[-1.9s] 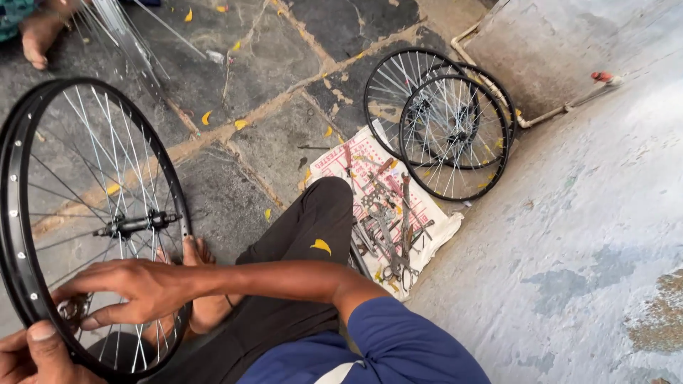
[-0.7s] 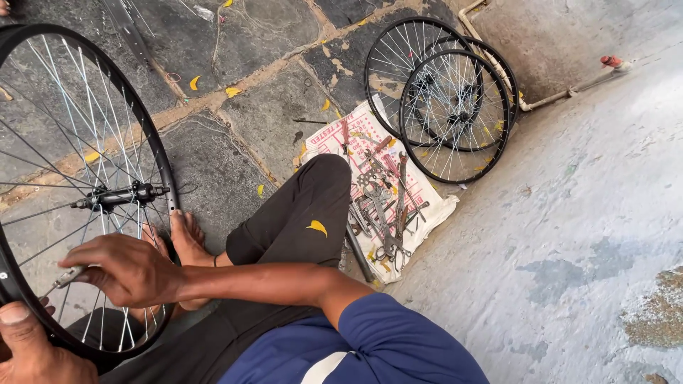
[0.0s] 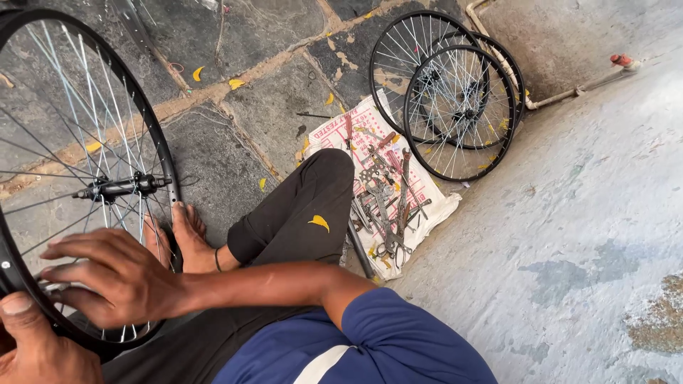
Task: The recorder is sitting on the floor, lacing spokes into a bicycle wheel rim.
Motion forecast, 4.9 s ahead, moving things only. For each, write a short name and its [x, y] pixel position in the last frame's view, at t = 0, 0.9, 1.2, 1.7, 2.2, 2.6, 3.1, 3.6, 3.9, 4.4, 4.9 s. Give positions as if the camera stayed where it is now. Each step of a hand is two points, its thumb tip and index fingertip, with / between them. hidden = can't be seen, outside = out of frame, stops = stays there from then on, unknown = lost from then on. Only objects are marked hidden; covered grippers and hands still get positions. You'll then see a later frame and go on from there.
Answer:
black spoked bicycle wheel: [94, 188] [93, 190] [85, 181] [91, 187] [64, 166] [38, 186] [43, 202] [28, 191] [35, 198] [37, 181] [31, 179]
round metal spoke wrench: [53, 286] [55, 288] [50, 273] [59, 279] [119, 238] [105, 240] [86, 243] [80, 249] [100, 261] [98, 240] [94, 236]
left hand: [21, 304]/[56, 299] [28, 310]/[49, 291] [28, 308]/[48, 295] [48, 311]/[46, 310] [44, 258]/[41, 257] [41, 260]/[35, 250] [7, 253]/[25, 261] [32, 273]/[41, 273] [36, 266]/[46, 252] [38, 255]/[44, 248] [37, 257]/[56, 280]
right hand: [55, 302]/[51, 280] [78, 293]/[27, 275] [61, 298]/[34, 266] [72, 294]/[49, 269] [86, 243]/[91, 234] [76, 257]/[55, 236] [94, 247]/[93, 233] [87, 262]/[37, 252] [80, 258]/[76, 248] [63, 245]/[71, 231] [75, 244]/[66, 228]

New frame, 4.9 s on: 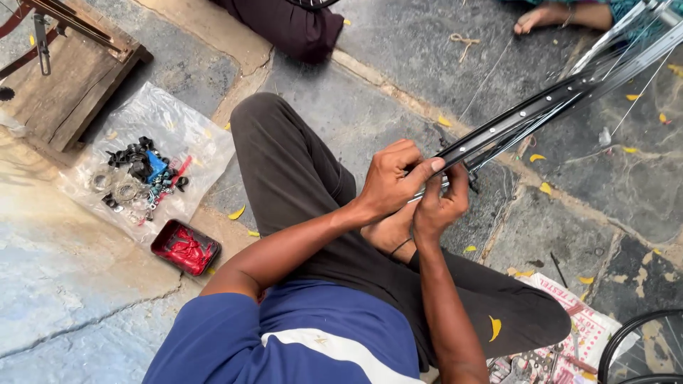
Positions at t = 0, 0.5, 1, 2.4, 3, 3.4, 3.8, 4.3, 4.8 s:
black spoked bicycle wheel: [491, 141] [486, 136] [491, 148] [483, 146] [476, 163] [481, 162] [483, 159] [479, 153] [469, 151]
round metal spoke wrench: [444, 181] [439, 186] [433, 190] [437, 175] [433, 190] [436, 172] [435, 173] [425, 167] [395, 152]
left hand: [438, 164]/[413, 174] [427, 162]/[421, 155] [425, 169]/[421, 164] [432, 157]/[417, 161] [436, 163]/[425, 164] [441, 160]/[431, 162] [440, 145]/[426, 155] [423, 150]/[406, 153] [389, 160]/[392, 165]
right hand: [436, 172]/[445, 163] [429, 176]/[431, 164] [423, 174]/[437, 173] [428, 181]/[434, 155] [426, 181]/[442, 179] [423, 176]/[444, 174] [424, 177]/[442, 172] [424, 175]/[430, 153] [392, 167]/[408, 142]

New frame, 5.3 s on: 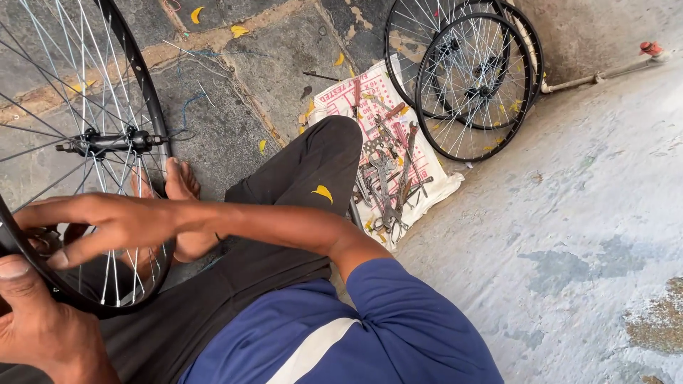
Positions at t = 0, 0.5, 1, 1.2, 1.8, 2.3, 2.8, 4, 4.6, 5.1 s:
black spoked bicycle wheel: [80, 143] [77, 141] [70, 145] [63, 145] [63, 130] [71, 146] [73, 146] [66, 154] [69, 155] [50, 166]
round metal spoke wrench: [41, 241] [18, 235] [12, 231] [46, 198] [27, 224] [56, 213] [37, 240] hidden [86, 211] [94, 194]
left hand: [23, 278]/[45, 261] [1, 266]/[28, 243] outside/[36, 247] outside/[30, 249] [11, 260]/[35, 258] [9, 258]/[19, 251] [14, 271]/[30, 254] [8, 226]/[5, 220] [19, 221]/[21, 219] outside/[21, 224]
right hand: [55, 257]/[7, 223] [42, 267]/[4, 231] [47, 253]/[42, 236] [62, 217]/[64, 185] [38, 236]/[23, 225] [66, 232]/[54, 200] [49, 272]/[2, 226] [66, 221]/[50, 207] [69, 216]/[62, 197] [95, 207]/[96, 181]

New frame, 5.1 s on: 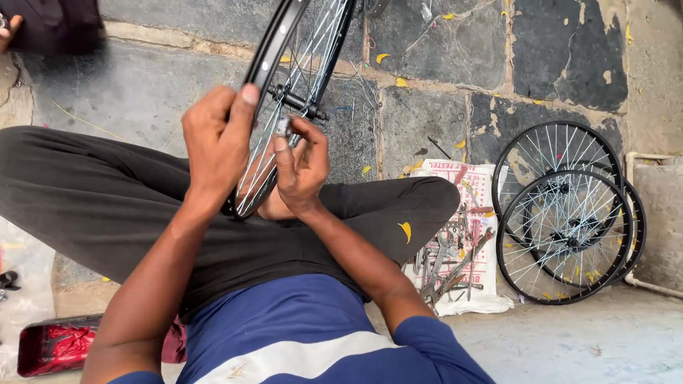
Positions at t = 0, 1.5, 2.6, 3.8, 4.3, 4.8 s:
black spoked bicycle wheel: [290, 96] [286, 87] [290, 84] [301, 87] [279, 86] [299, 85]
round metal spoke wrench: [284, 128] [248, 128] [224, 130] [238, 121] [253, 119] [222, 133]
left hand: [246, 88]/[243, 119] [195, 134]/[206, 136] [191, 144]/[201, 150] [209, 137]/[222, 143] [192, 130]/[205, 140] [215, 146]/[223, 150]
right hand: [278, 137]/[291, 120] [245, 142]/[253, 126] [233, 147]/[231, 127] [234, 144]/[248, 128] [249, 139]/[260, 118] [227, 153]/[213, 112]

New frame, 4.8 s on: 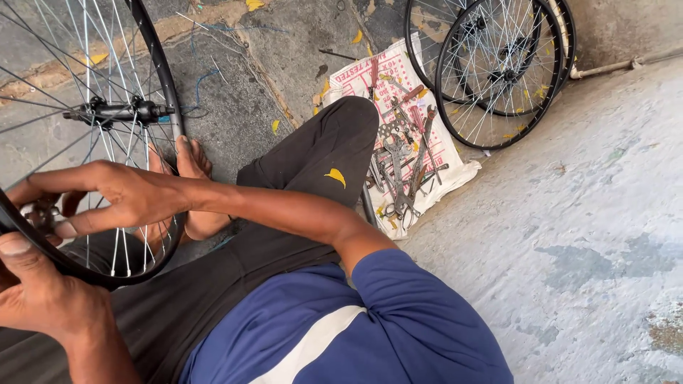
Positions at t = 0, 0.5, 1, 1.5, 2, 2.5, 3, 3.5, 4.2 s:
black spoked bicycle wheel: [91, 112] [92, 111] [95, 104] [95, 117] [92, 111] [87, 122] [60, 117] [45, 140] [62, 146]
round metal spoke wrench: [43, 219] [53, 221] [42, 211] [44, 223] [42, 212] [33, 217] [38, 216] [33, 201] [25, 177]
left hand: [23, 248]/[52, 239] [31, 248]/[48, 233] [24, 248]/[54, 241] [28, 247]/[50, 238] [19, 243]/[51, 238] [14, 246]/[39, 238] outside/[31, 225] outside/[12, 215] outside
right hand: [67, 234]/[9, 205] [75, 237]/[10, 216] [71, 243]/[55, 214] [77, 239]/[13, 208] [63, 240]/[48, 212] [64, 219]/[35, 185] [51, 210]/[34, 191] [54, 178]/[34, 151] [40, 187]/outside

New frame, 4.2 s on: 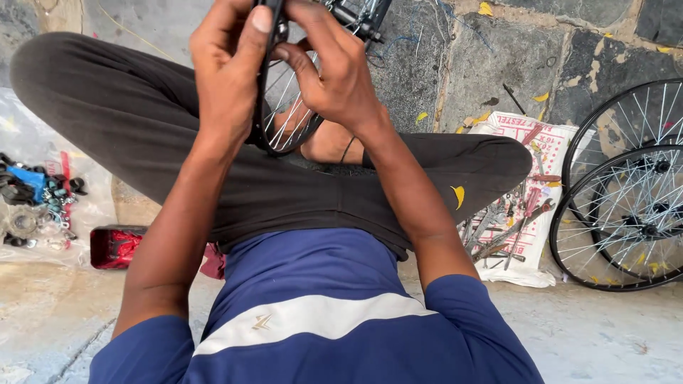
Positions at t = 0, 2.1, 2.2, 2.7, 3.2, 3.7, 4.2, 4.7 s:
black spoked bicycle wheel: [326, 27] [290, 82] [294, 77] [296, 74] [295, 76] [295, 73] [290, 74] [330, 18]
round metal spoke wrench: [281, 32] hidden hidden hidden [310, 43] [311, 35] [311, 50] [316, 58]
left hand: [267, 18]/[273, 13] [276, 37]/[265, 61] [276, 36]/[268, 66] [273, 38]/[276, 59] [281, 33]/[276, 52] [273, 21]/[265, 52] [278, 43]/[271, 52] [283, 34]/[268, 14]

